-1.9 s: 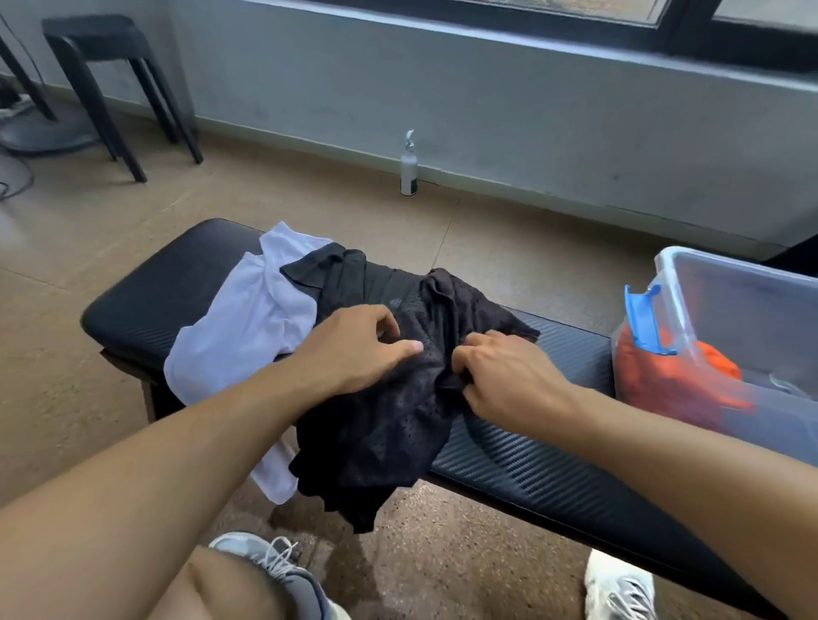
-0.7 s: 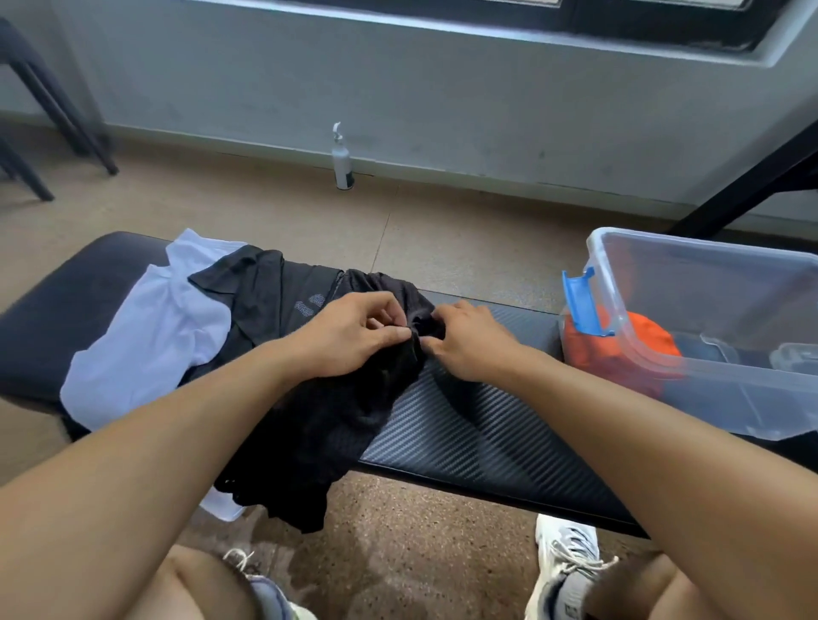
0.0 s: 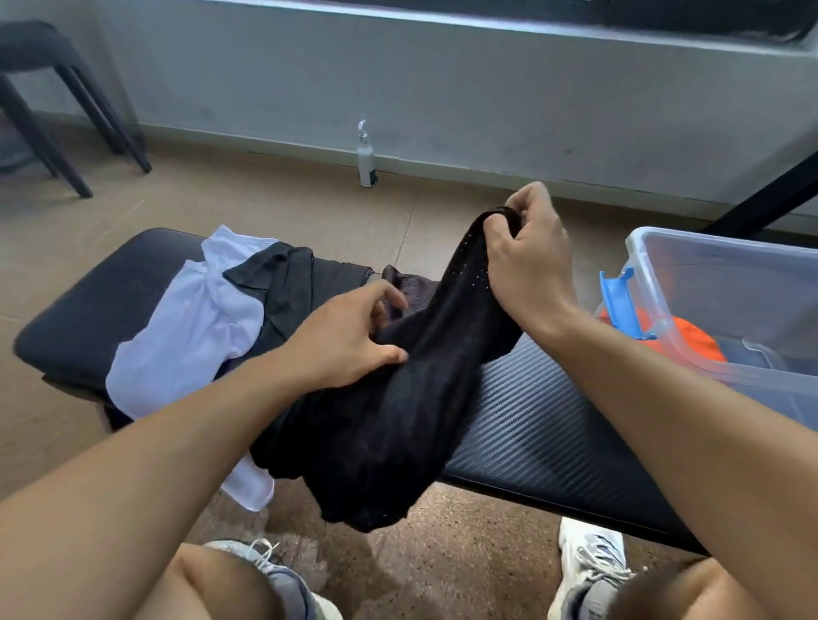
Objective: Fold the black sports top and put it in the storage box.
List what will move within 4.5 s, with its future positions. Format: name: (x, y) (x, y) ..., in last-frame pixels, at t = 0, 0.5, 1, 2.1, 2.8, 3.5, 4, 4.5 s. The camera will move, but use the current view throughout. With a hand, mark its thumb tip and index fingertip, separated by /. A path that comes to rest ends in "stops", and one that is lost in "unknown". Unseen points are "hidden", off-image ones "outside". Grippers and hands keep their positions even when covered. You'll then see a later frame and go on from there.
black mesh sports top: (415, 384) (405, 376) (416, 396) (393, 400) (389, 385) (421, 373) (404, 360) hidden
left hand: (410, 355)/(406, 314) (378, 323)/(363, 324) (411, 362)/(387, 365) (414, 325)/(392, 326) (413, 327)/(407, 301) (436, 400)/(446, 363) (276, 355)/(271, 349) unknown
right hand: (498, 211)/(504, 218) (399, 475)/(400, 445) (471, 245)/(453, 276) (397, 317)/(404, 322) (402, 307)/(409, 308) (429, 257)/(431, 269) (464, 231)/(434, 236) unknown

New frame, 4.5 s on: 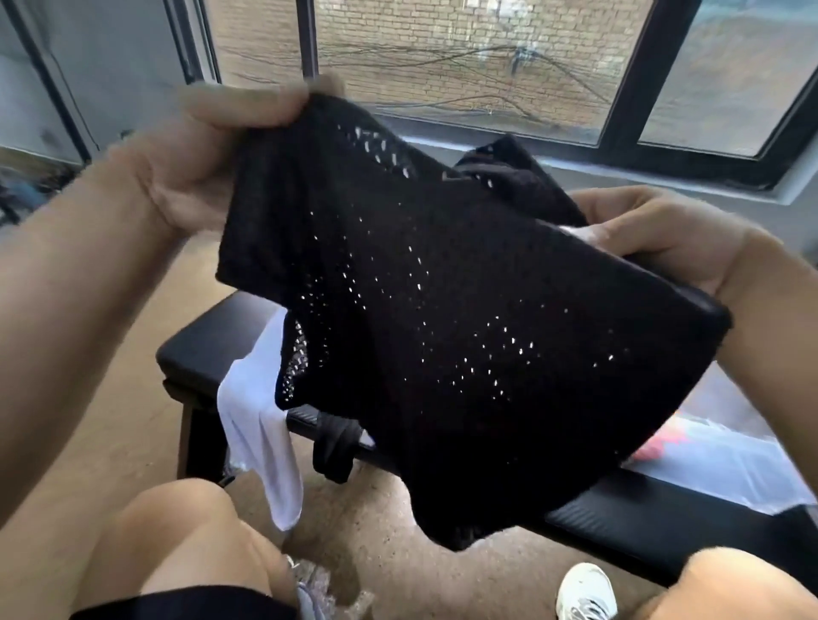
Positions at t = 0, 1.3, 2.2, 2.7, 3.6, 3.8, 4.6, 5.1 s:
black mesh sports top: (467, 326) (423, 455) (398, 409) (414, 408) (394, 410) (392, 399) (410, 414) (396, 408)
left hand: (328, 143)/(369, 145) (426, 305)/(434, 320) (389, 274)/(384, 282) (370, 277)/(368, 288) (359, 309)/(347, 306) (382, 304)/(369, 308) (438, 329)/(444, 340) (408, 302)/(403, 311)
right hand: (610, 264)/(532, 259) (432, 373)/(448, 314) (420, 410)/(413, 399) (449, 330)/(435, 321) (458, 384)/(451, 370) (465, 337)/(451, 331) (441, 345)/(448, 349) (414, 395)/(437, 383)

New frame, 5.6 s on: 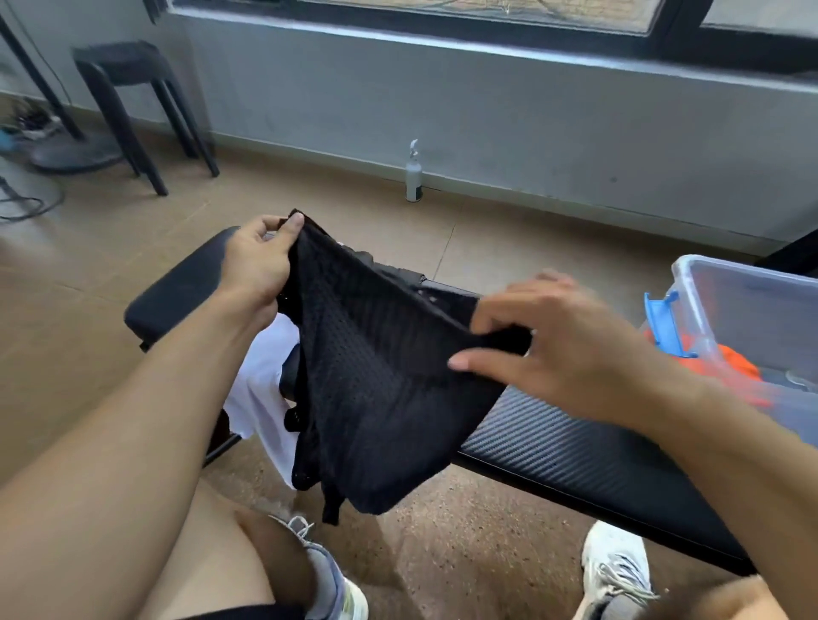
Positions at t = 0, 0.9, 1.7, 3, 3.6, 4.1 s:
black mesh sports top: (383, 364) (501, 387) (498, 251) (481, 324) (471, 348) (455, 360)
left hand: (300, 212)/(299, 230) (373, 178)/(370, 202) (419, 80)/(416, 85) (470, 370)/(456, 314) (490, 388)/(487, 405) (425, 321)/(428, 309)
right hand: (451, 360)/(491, 351) (655, 217)/(631, 214) (630, 138)/(607, 127) (532, 350)/(551, 349) (485, 421)/(511, 361) (480, 436)/(495, 390)

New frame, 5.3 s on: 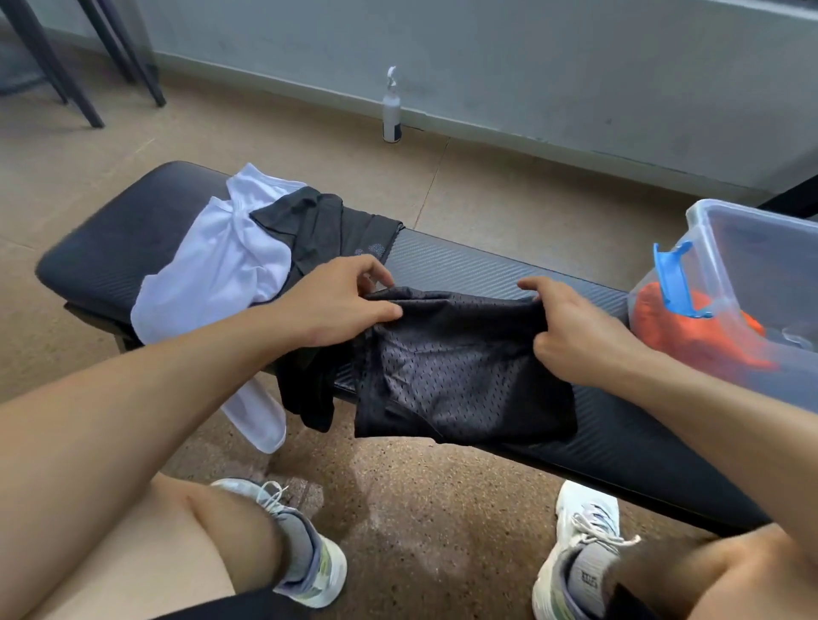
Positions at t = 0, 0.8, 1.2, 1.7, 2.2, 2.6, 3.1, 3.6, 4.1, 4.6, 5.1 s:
black mesh sports top: (463, 368) (469, 379) (467, 379) (479, 352) (470, 351) (480, 351) (468, 356) (473, 366) (477, 353) stops
left hand: (400, 310)/(395, 290) (407, 328)/(413, 304) (412, 308)/(412, 297) (477, 329)/(482, 300) (481, 330)/(471, 331) (445, 352)/(435, 326) (441, 315)/(416, 295) (447, 346)/(443, 301) (453, 338)/(470, 294) (436, 333)/(436, 295) (436, 329)/(469, 268)
right hand: (547, 338)/(517, 282) (489, 345)/(493, 294) (507, 351)/(514, 351) (520, 318)/(506, 281) (493, 337)/(500, 325) (496, 302)/(499, 316) (496, 323)/(515, 283) (501, 364)/(512, 333) (489, 342)/(506, 326) (492, 359)/(491, 316) (491, 368)/(500, 322)

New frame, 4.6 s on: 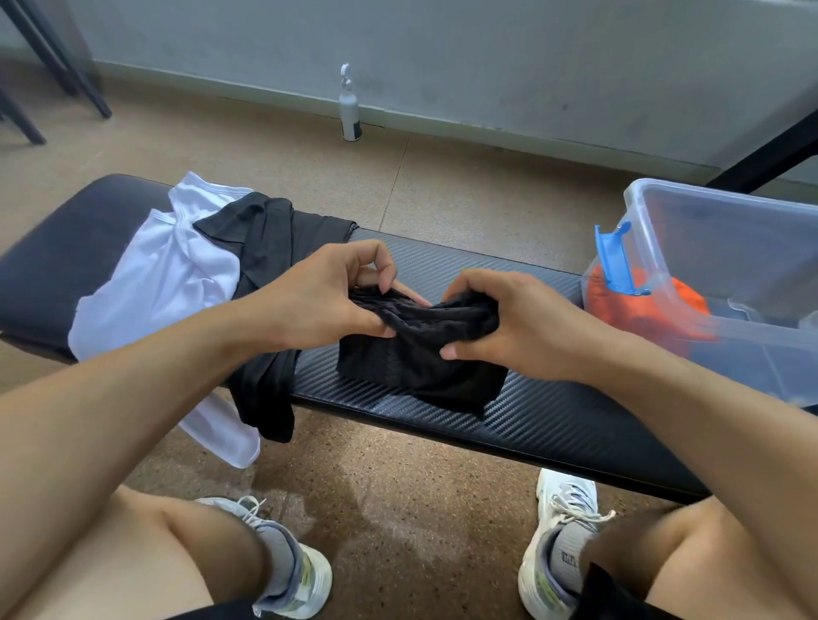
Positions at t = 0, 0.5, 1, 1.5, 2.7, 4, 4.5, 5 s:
black mesh sports top: (422, 352) (426, 351) (440, 380) (433, 310) (423, 362) (774, 319) (733, 322) (725, 307)
left hand: (385, 333)/(379, 294) (385, 329)/(413, 264) (416, 331)/(438, 264) (415, 274)/(421, 290) (403, 383)/(399, 344) (747, 312)/(651, 197) (733, 315)/(655, 202) (728, 296)/(660, 192)
right hand: (443, 353)/(439, 310) (440, 363)/(448, 316) (424, 376)/(424, 332) (445, 290)/(435, 269) (428, 351)/(422, 304) (817, 299)/(748, 295) (733, 295)/(738, 271) (787, 307)/(740, 259)

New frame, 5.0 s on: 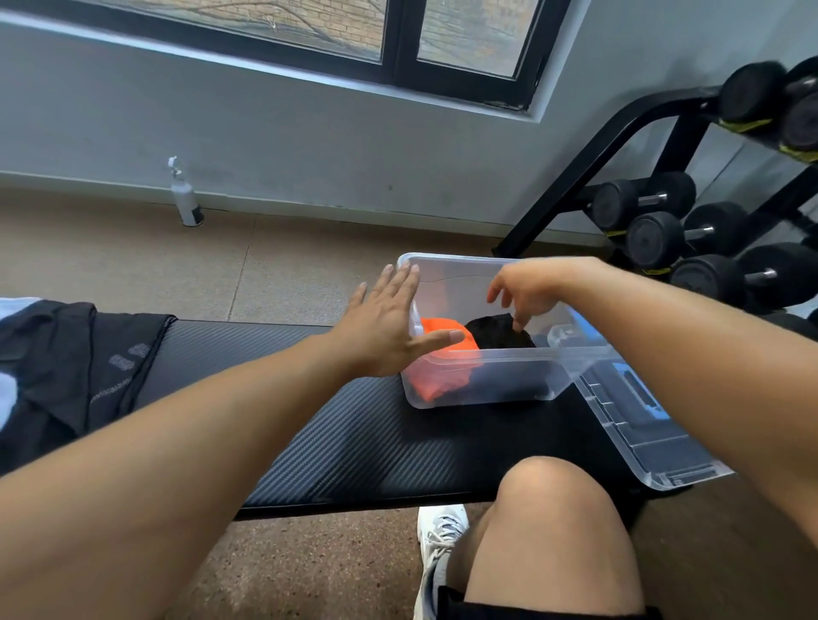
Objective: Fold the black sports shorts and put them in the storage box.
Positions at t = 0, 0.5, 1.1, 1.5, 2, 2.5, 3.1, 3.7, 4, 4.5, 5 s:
black sports shorts with gray pattern: (77, 371) (77, 371) (66, 421) (209, 426) (234, 432) (206, 431) (204, 440) (190, 449) (199, 447) (197, 450) (195, 469)
white garment: (6, 384) (6, 384) (6, 384) (6, 384) outside outside outside stops
left hand: (458, 334)/(414, 263) (156, 370)/(117, 319) (17, 390)/(10, 372) (43, 368)/(16, 343) (10, 374)/outside (119, 338)/(116, 319) (131, 364)/(114, 376) (170, 369)/(147, 369) (157, 372)/(144, 372) (173, 350)/(169, 344) (168, 357)/(166, 351)
right hand: (519, 330)/(492, 299) (187, 342)/(164, 321) (88, 409)/(103, 399) (245, 433)/(256, 425) (229, 416)/(234, 383) (179, 495)/(156, 454) (255, 397)/(257, 389) (214, 429)/(206, 416) (261, 397)/(263, 404) (258, 385)/(259, 318) (222, 434)/(225, 387)

